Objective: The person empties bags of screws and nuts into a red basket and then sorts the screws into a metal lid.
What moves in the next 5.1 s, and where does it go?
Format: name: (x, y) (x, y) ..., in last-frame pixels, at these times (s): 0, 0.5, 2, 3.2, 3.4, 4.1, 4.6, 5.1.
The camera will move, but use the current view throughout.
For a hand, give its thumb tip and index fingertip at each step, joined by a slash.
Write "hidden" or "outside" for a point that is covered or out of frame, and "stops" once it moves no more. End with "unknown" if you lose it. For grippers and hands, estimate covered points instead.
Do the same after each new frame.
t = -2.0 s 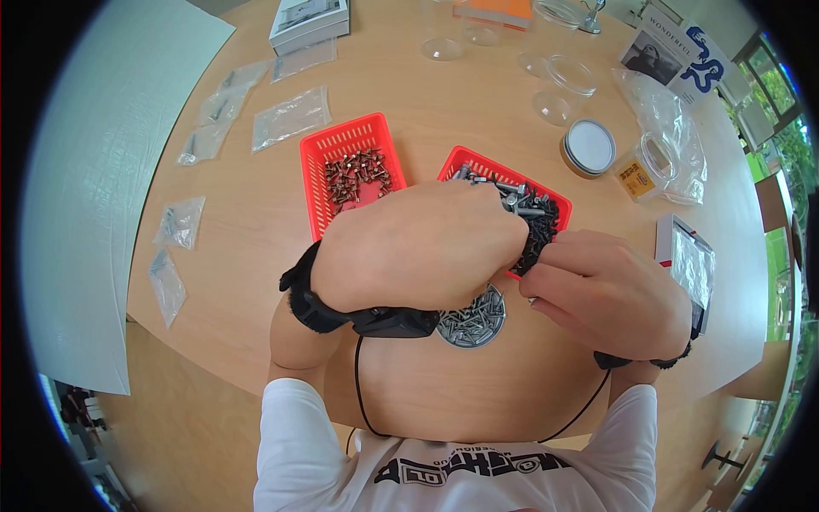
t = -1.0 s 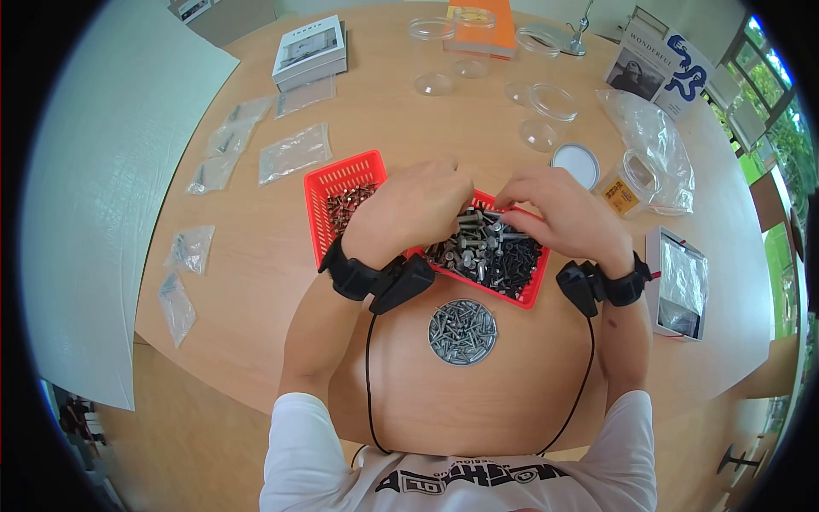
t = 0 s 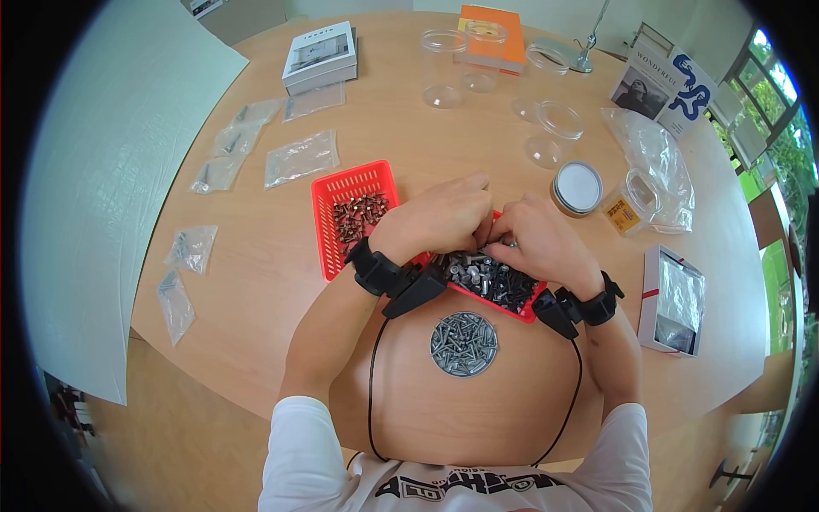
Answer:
red basket of silver and black screws: (491, 265) (491, 265) (491, 265) (491, 265) (491, 265) (491, 265) (508, 247) (488, 240)
left hand: (467, 247)/(475, 240) (462, 233)/(463, 227) (448, 261)/(453, 248) (451, 279)/(451, 273) (413, 322)/(408, 320) (438, 315)/(433, 305) (450, 254)/(453, 241) (429, 233)/(437, 220)
right hand: (497, 248)/(495, 243) (501, 232)/(507, 223) (532, 231)/(529, 212) (510, 224)/(508, 212) (509, 222)/(511, 218) (520, 197)/(520, 193) (525, 226)/(522, 209) (494, 266)/(487, 256)

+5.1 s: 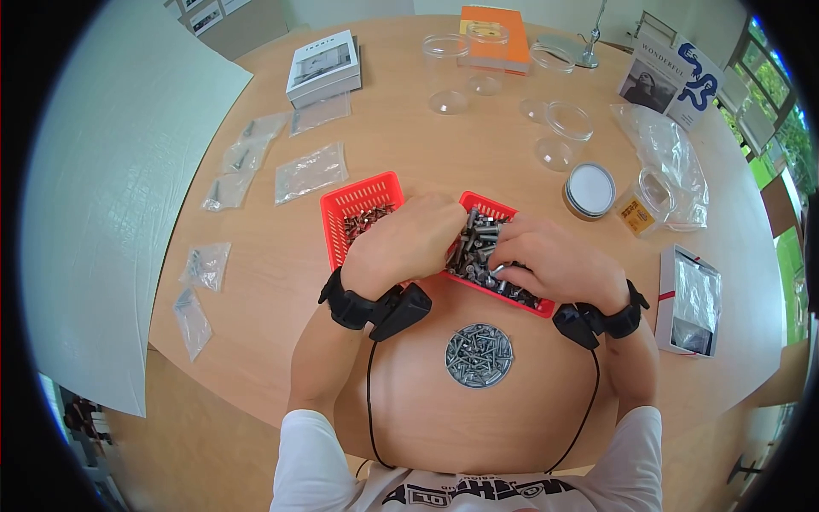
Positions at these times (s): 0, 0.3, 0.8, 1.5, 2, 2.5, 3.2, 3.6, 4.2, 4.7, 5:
bunch of large silver bolts: hidden hidden hidden hidden hidden hidden (501, 192) (517, 179) (521, 182) (518, 203) (536, 188)
left hand: (439, 246)/(447, 233) (444, 257)/(450, 239) (461, 254)/(468, 237) (442, 266)/(446, 255) (459, 217)/(454, 211) (460, 217)/(452, 209) (486, 193)/(481, 190) (463, 200)/(462, 189) (456, 236)/(453, 224) (510, 210)/(509, 193) (466, 245)/(471, 223)
right hand: (506, 278)/(499, 268) (518, 243)/(505, 224) (499, 254)/(490, 239) (499, 254)/(490, 241) (505, 253)/(489, 246) (501, 254)/(491, 242) (502, 185)/(483, 183) (512, 184)/(498, 175) (519, 179)/(503, 174) (515, 167)/(492, 181) (536, 159)/(519, 172)

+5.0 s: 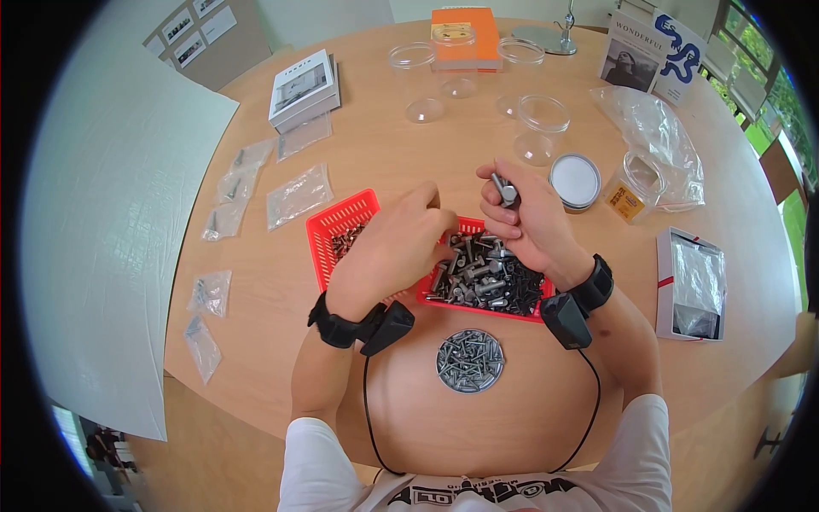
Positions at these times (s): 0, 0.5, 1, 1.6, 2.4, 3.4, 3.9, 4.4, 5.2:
bunch of large silver bolts: (504, 191) (509, 188) (494, 201) (507, 199) (519, 188) (503, 190) (506, 192) (525, 171) (517, 177)
left hand: (442, 254)/(445, 232) (445, 250)/(438, 236) (448, 201)/(448, 192) (456, 249)/(465, 234) (456, 264)/(468, 253) (487, 169)/(479, 159) (480, 163)/(471, 152) (452, 246)/(452, 236) (459, 276)/(469, 263)
right hand: (501, 161)/(485, 176) (509, 157)/(486, 174) (491, 160)/(471, 190) (493, 161)/(474, 178) (510, 150)/(501, 172) (512, 152)/(489, 181) (507, 153)/(488, 180) (520, 145)/(498, 141) (513, 154)/(497, 152)

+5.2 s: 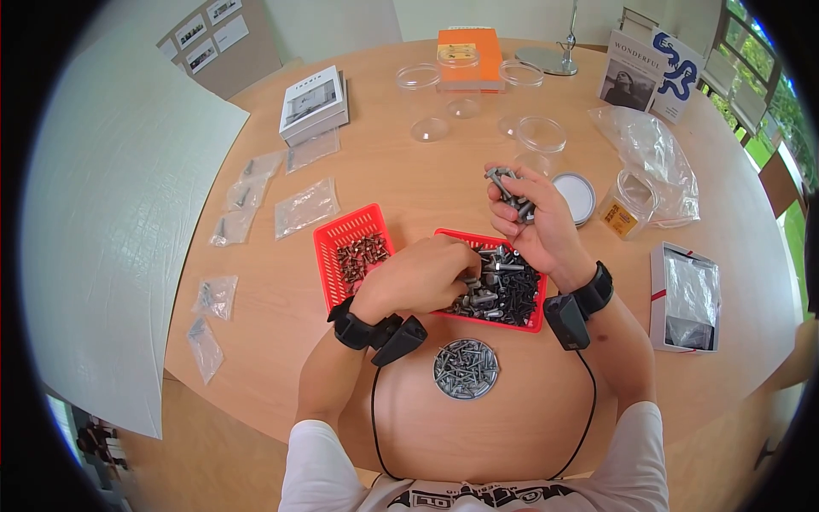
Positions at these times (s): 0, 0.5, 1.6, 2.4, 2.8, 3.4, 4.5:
bunch of large silver bolts: (512, 195) (498, 213) (516, 193) (502, 209) (496, 230) (522, 199) (525, 197)
left hand: (456, 286)/(466, 275) (473, 205)/(470, 190) (454, 289)/(457, 276) (455, 209)/(463, 193) (476, 229)/(482, 208) (473, 299)/(468, 282) (457, 300)/(458, 289)
right hand: (508, 173)/(493, 171) (504, 172)/(477, 189) (518, 163)/(501, 173) (514, 164)/(481, 188) (493, 184)/(474, 210) (515, 169)/(504, 174) (532, 158)/(503, 174)

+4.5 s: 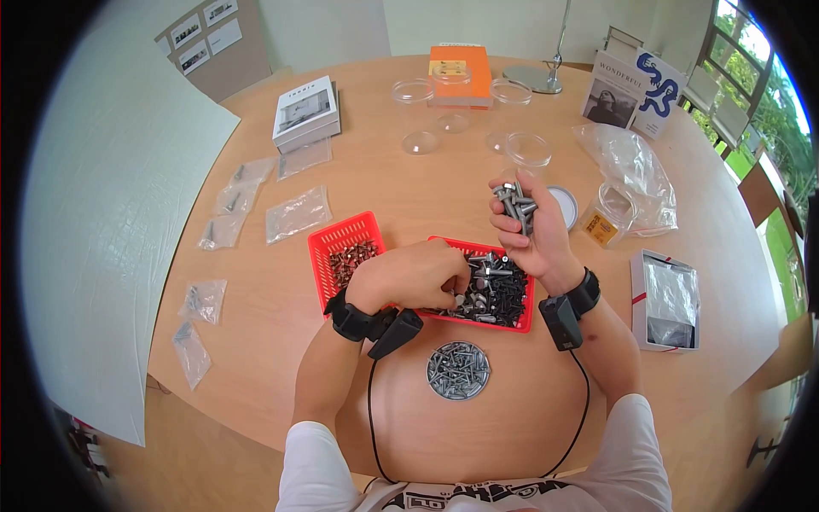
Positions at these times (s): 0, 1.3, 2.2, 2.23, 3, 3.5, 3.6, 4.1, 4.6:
round metal lid with white lining: (559, 206) (559, 206) (556, 209) (556, 210) (562, 294) (566, 305) stops
bunch of large silver bolts: (516, 206) (575, 329) (584, 282) (584, 283) (615, 280) (573, 278) (572, 278) (592, 269) (602, 281)
left hand: (452, 302)/(451, 292) (512, 299)/(511, 277) (533, 206)/(527, 197) (533, 205)/(527, 196) (548, 267)/(541, 261) (549, 287)/(543, 274) (550, 289)/(543, 276) (575, 276)/(567, 267) (587, 271)/(582, 262)
right hand: (522, 170)/(495, 185) (582, 304)/(565, 305) (583, 266)/(575, 260) (583, 267)/(576, 260) (605, 273)/(602, 267) (568, 286)/(565, 276) (570, 286)/(565, 276) (580, 261)/(576, 258) (603, 267)/(596, 262)

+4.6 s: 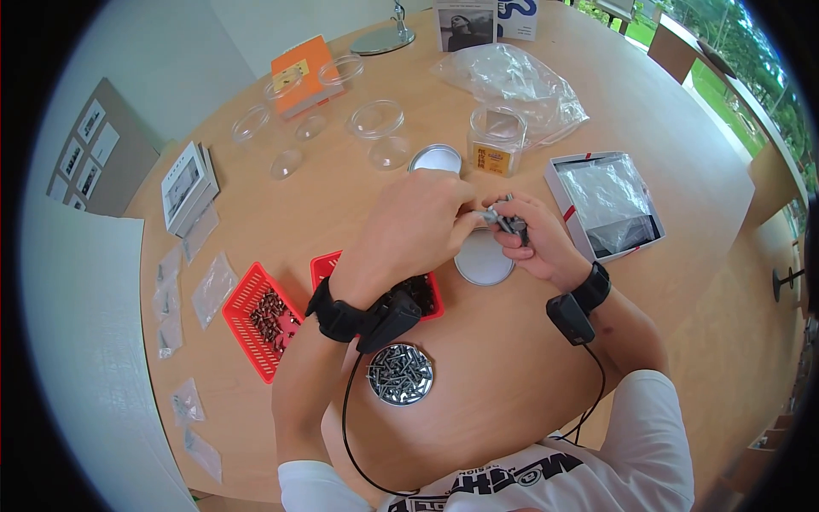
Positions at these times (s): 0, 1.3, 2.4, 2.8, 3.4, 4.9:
bunch of large silver bolts: (507, 220) (525, 244) (524, 249) (522, 257) (526, 259) (531, 248)
left hand: (472, 225)/(464, 217) (496, 245)/(506, 234) (494, 240)/(491, 221) (505, 249)/(510, 239) (471, 264)/(475, 251) (479, 254)/(481, 250)
right hand: (499, 206)/(491, 203) (520, 217)/(509, 227) (518, 219)/(504, 231) (517, 232)/(505, 243) (517, 233)/(505, 244) (523, 228)/(516, 231)

